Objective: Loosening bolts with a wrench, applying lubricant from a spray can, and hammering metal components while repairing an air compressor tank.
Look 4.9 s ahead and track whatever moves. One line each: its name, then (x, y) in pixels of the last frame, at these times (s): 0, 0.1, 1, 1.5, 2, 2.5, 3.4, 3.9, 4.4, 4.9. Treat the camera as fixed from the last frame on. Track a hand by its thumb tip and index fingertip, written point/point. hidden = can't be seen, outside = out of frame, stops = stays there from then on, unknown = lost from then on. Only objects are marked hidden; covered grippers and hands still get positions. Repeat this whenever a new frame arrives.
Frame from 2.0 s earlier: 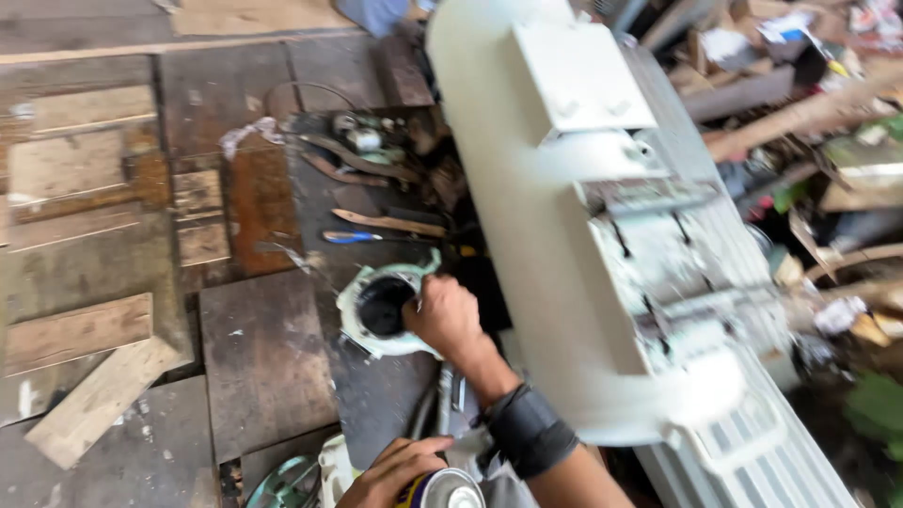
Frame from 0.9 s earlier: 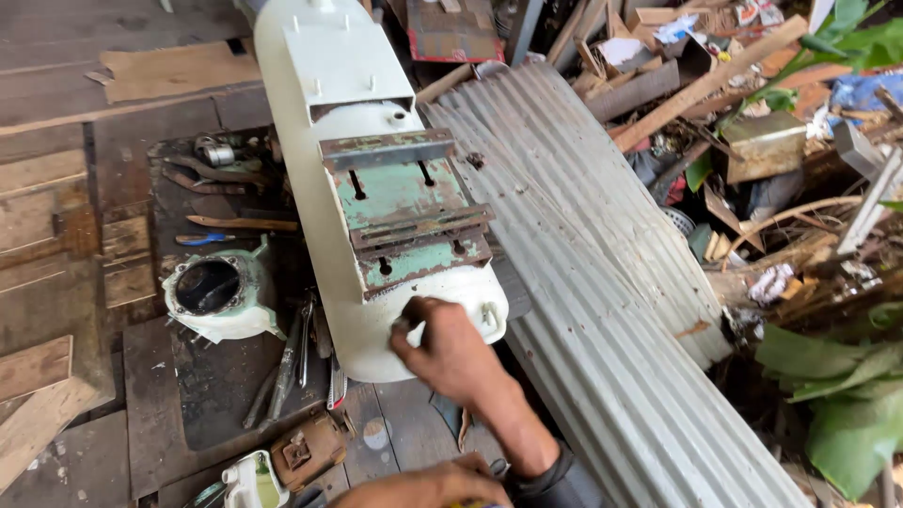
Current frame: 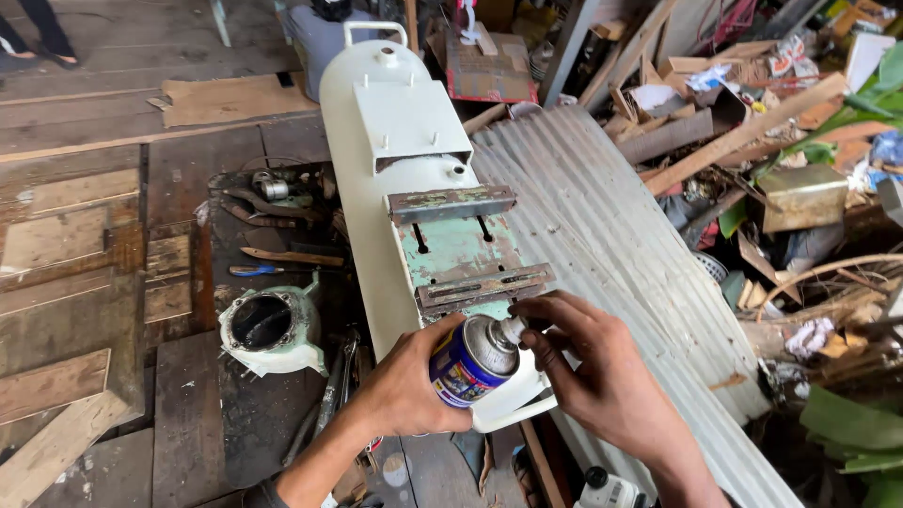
blue WD-40 spray can: (471, 361) (477, 365) (622, 427) outside outside outside (626, 440) (588, 355) (579, 342) (579, 342)
left hand: (468, 418)/(469, 325) (470, 420)/(468, 326) (627, 494)/(621, 399) outside/(720, 472) outside/(750, 495) outside/(690, 485) (546, 338)/(541, 330) (460, 286)/(461, 269) (455, 283)/(459, 277) (455, 282)/(460, 280)
right hand: (525, 343)/(519, 314) (529, 345)/(517, 312) (674, 434)/(687, 384) outside outside outside/(780, 506) (597, 419)/(637, 379) (569, 374)/(575, 334) (560, 363)/(566, 325) (560, 360)/(568, 324)

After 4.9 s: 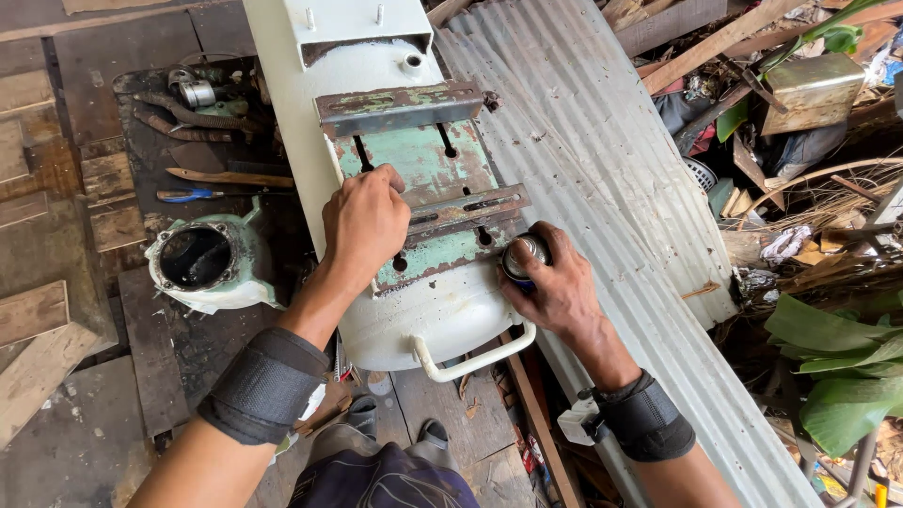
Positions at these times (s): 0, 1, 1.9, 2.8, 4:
left hand: (386, 193)/(395, 190) (385, 187)/(396, 185) (390, 181)/(398, 174) stops

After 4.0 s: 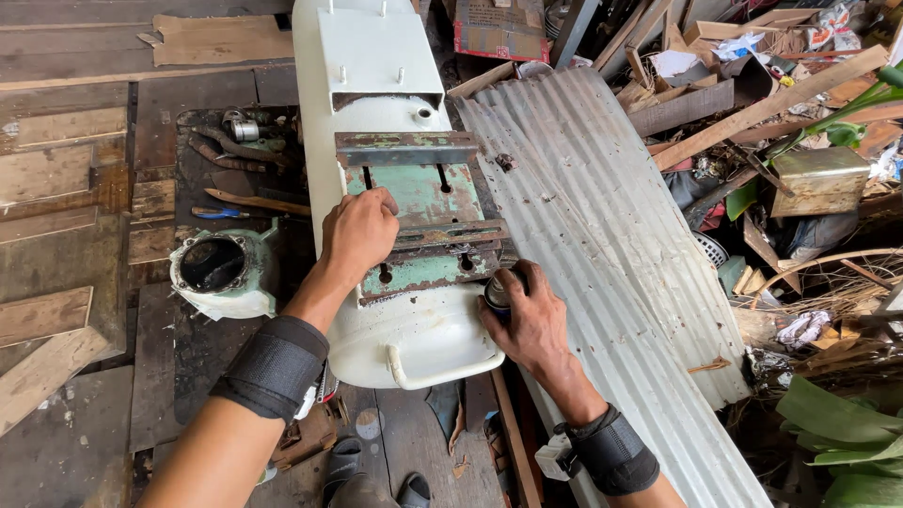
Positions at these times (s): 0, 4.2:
blue WD-40 spray can: (501, 294) (492, 109)
right hand: (483, 304)/(498, 269) (470, 133)/(451, 138)

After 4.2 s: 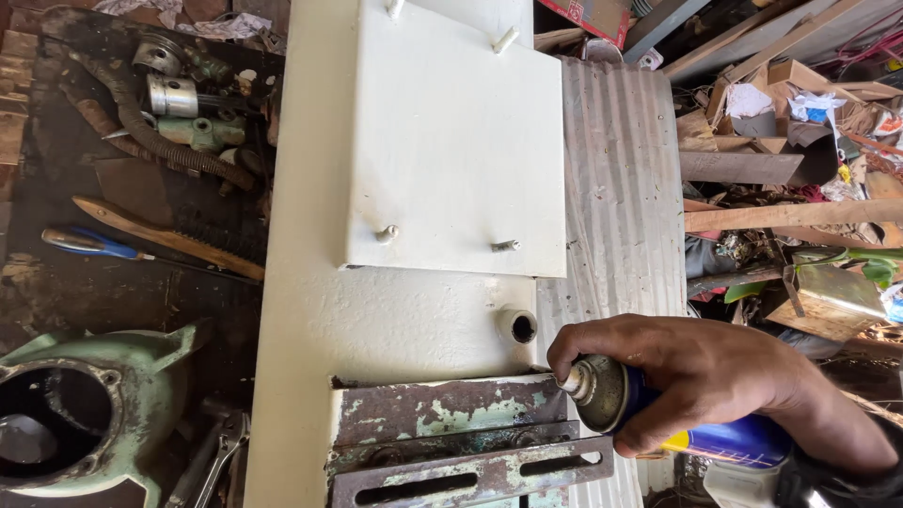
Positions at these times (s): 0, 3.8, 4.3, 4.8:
blue WD-40 spray can: (674, 418) (700, 407) (693, 413) (696, 490)
right hand: (620, 455)/(560, 387) (612, 444)/(557, 370) (618, 466)/(567, 393) outside/(692, 461)

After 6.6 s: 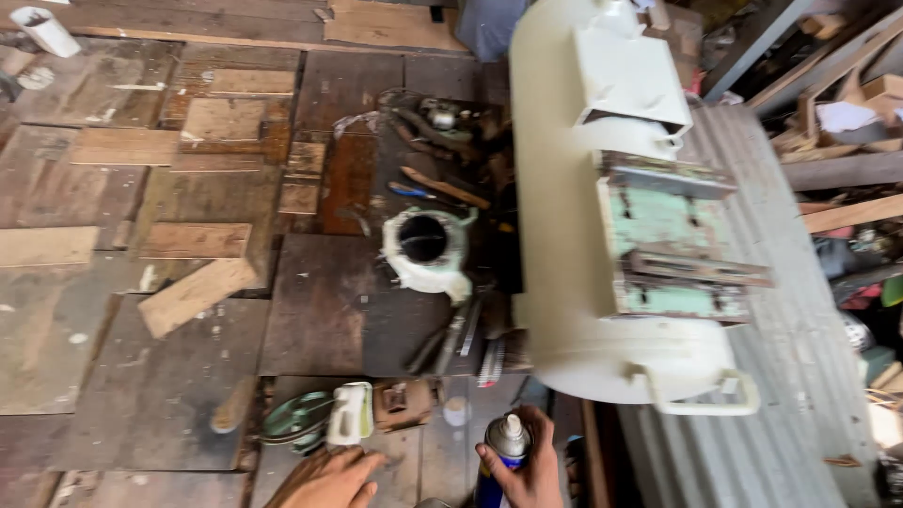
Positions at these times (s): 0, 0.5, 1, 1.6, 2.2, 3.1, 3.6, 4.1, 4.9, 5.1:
blue WD-40 spray can: (502, 454) (413, 339) (400, 354) stops
metal hammer: (450, 340) (450, 340) (450, 340) (450, 340) (463, 351) (436, 367) (455, 366) (547, 261) stops
left hand: (369, 482)/(374, 458) (302, 415)/(313, 397) (333, 351)/(351, 344) (435, 214)/(444, 223) (436, 274)/(454, 262) (615, 231)/(630, 246) (624, 220)/(640, 233) (638, 223)/(666, 233) (636, 210)/(681, 214) (633, 209)/(677, 216)
right hand: (483, 448)/(524, 410) (377, 323)/(424, 301) (387, 327)/(428, 308) (464, 362)/(469, 369) (446, 354)/(446, 363) (389, 396)/(396, 411) (379, 384)/(384, 405) (494, 274)/(481, 288) (489, 271)/(487, 284) (499, 278)/(492, 290)

